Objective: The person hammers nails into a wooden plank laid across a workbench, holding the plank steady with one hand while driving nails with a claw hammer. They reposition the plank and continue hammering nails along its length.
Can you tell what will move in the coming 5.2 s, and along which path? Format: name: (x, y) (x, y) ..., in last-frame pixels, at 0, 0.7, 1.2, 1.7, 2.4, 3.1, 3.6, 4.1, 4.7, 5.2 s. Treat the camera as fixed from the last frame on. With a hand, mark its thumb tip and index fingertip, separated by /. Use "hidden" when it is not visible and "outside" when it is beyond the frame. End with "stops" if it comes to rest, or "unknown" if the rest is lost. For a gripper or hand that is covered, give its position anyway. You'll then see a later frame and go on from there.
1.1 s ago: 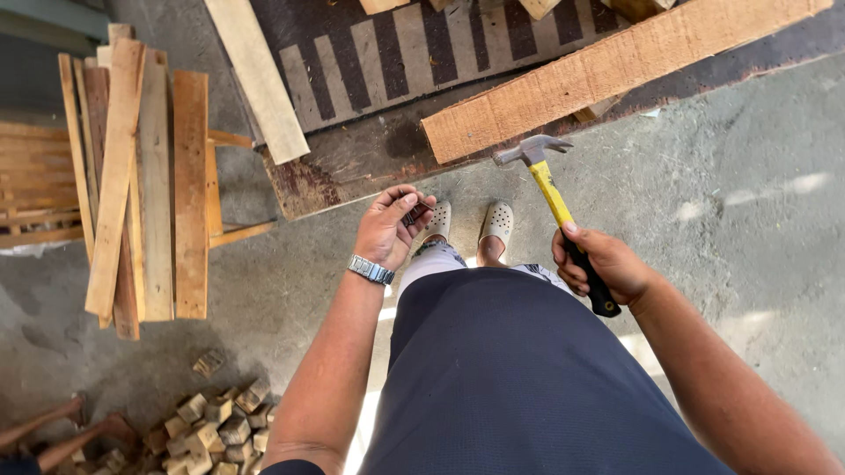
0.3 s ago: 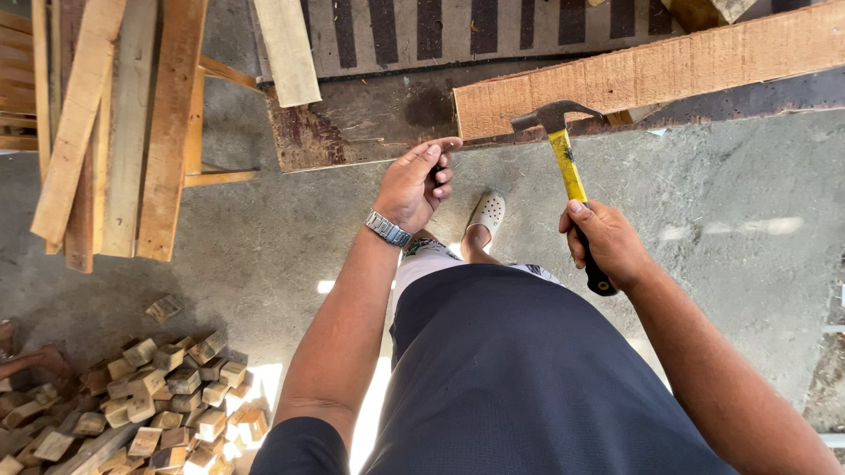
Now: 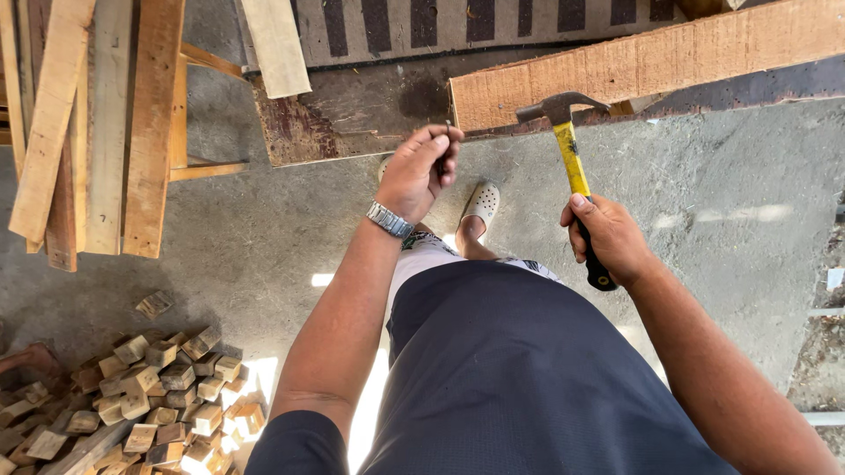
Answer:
claw hammer with yellow and black handle: (576, 177) (569, 149) (558, 140) (538, 145) (569, 143) (542, 135) (553, 128) (684, 106) (545, 143) (574, 109)
long rough-sawn wooden plank: (654, 63) (654, 63) (654, 63) (654, 63) (654, 63) (665, 58) (667, 57) (662, 58) (667, 55) (668, 53)
small metal nail: (448, 128) (475, 93) stops
left hand: (443, 137)/(458, 133) (473, 95)/(480, 90) (479, 96)/(483, 89) (480, 96)/(484, 89) (498, 140)/(446, 67) (496, 140)/(466, 65) stops
right hand: (578, 197)/(566, 224) (569, 186)/(577, 198) (553, 173)/(568, 168) (548, 183)/(561, 183) (568, 185)/(579, 183) (563, 172)/(578, 173) (569, 170)/(581, 177) (607, 177)/(612, 176) (586, 178)/(595, 187) (587, 159)/(593, 166)

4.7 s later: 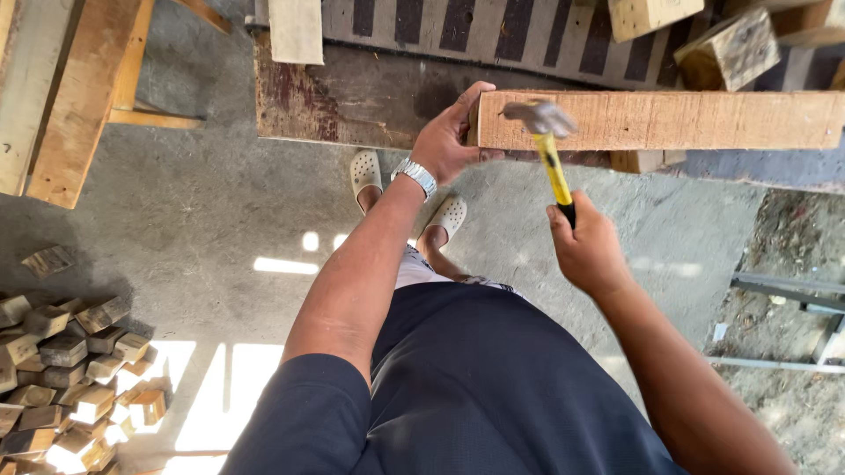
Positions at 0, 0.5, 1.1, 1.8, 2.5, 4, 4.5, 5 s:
claw hammer with yellow and black handle: (554, 177) (594, 153) (787, 241) (728, 182) (603, 148) (537, 155) (598, 283) (637, 231)
long rough-sawn wooden plank: (660, 120) (663, 118) (660, 116) (651, 118) (660, 113) (647, 111) (632, 114) (687, 119)
left hand: (505, 161)/(495, 82) (506, 159)/(494, 80) (503, 161)/(492, 84) (503, 162)/(492, 85) (503, 158)/(491, 82) (503, 151)/(490, 80) (523, 140)/(520, 81) (615, 152)/(637, 86)
right hand: (587, 218)/(591, 227) (597, 202)/(597, 209) (650, 196)/(632, 207) (615, 209)/(622, 208) (595, 189)/(602, 191) (553, 203)/(570, 207) (583, 305)/(582, 316) (617, 255)/(611, 249)

